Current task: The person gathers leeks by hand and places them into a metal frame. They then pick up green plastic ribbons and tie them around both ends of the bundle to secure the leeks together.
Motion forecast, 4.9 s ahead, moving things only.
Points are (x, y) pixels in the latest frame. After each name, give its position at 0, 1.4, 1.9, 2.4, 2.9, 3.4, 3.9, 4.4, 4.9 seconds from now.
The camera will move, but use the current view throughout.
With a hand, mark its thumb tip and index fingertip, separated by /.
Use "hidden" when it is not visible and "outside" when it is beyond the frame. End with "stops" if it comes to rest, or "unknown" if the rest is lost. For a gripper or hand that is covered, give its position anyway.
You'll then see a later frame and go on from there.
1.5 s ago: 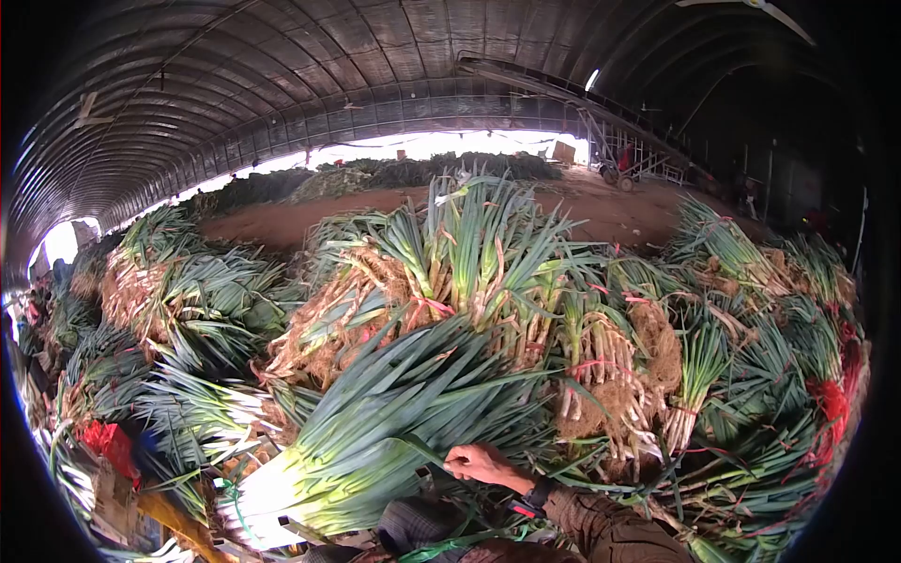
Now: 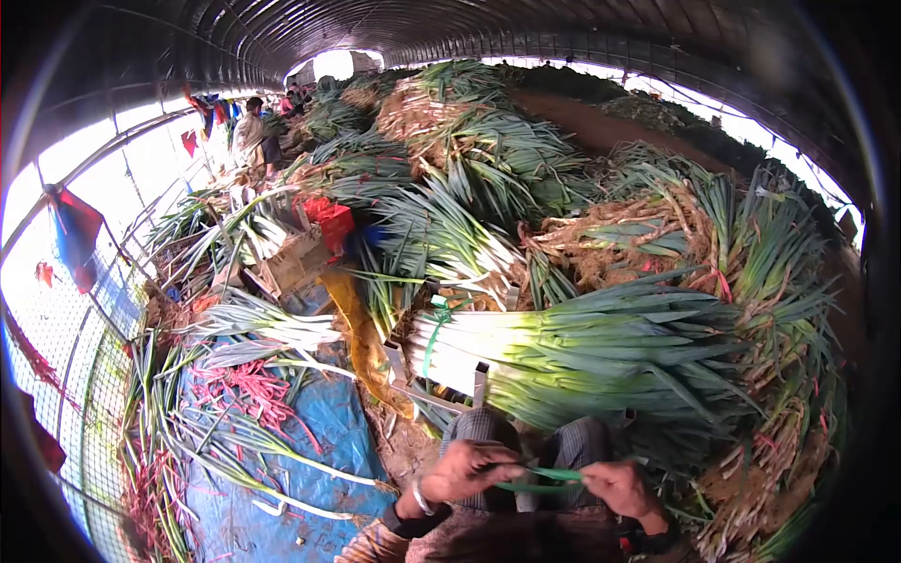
green plastic ribbon: (549, 479) (686, 401) (716, 376) (589, 438) (565, 383) (561, 368) (548, 360) (536, 359) (550, 356)
left hand: (515, 474)/(519, 463) (634, 369)/(634, 358) (630, 368)/(631, 355) (501, 345)/(505, 334) (480, 365)/(486, 351) (483, 357)/(492, 348) (485, 354)/(490, 347) (520, 361)/(522, 373) (522, 363)/(527, 371)
right hand: (584, 481)/(580, 475) (707, 383)/(708, 377) (741, 370)/(739, 359) (589, 458)/(579, 449) (566, 395)/(561, 377) (563, 377)/(559, 360) (548, 374)/(545, 353) (540, 368)/(538, 357) (557, 348)/(560, 354)

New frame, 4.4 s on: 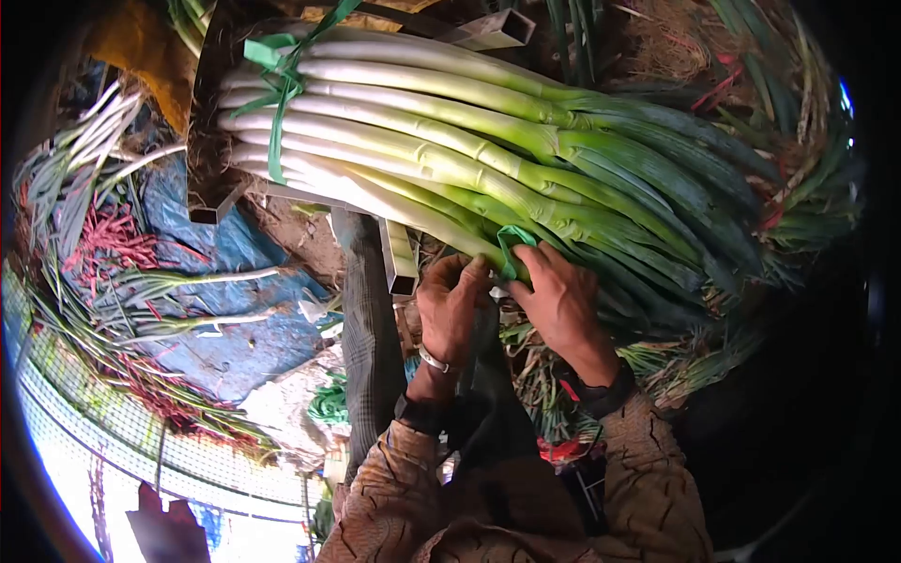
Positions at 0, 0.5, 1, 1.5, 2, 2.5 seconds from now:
green plastic ribbon: (511, 246) (541, 285) (520, 295) (501, 287) (503, 269) (535, 294)
single leek: (443, 229) (456, 245) (466, 252) (453, 231) (461, 220) (464, 228)
thin leek leaf strip: hidden hidden (431, 284) (187, 374) (175, 323) hidden
left hand: (482, 263)/(479, 262) (487, 290)/(489, 271) (458, 304)/(456, 298) (188, 400)/(170, 380) (354, 228)/(350, 210) (422, 208)/(417, 186)
right hand: (514, 284)/(517, 249) (560, 307)/(558, 283) (542, 320)/(554, 298) (549, 301)/(556, 279) (549, 279)/(554, 255) (559, 355)/(559, 333)

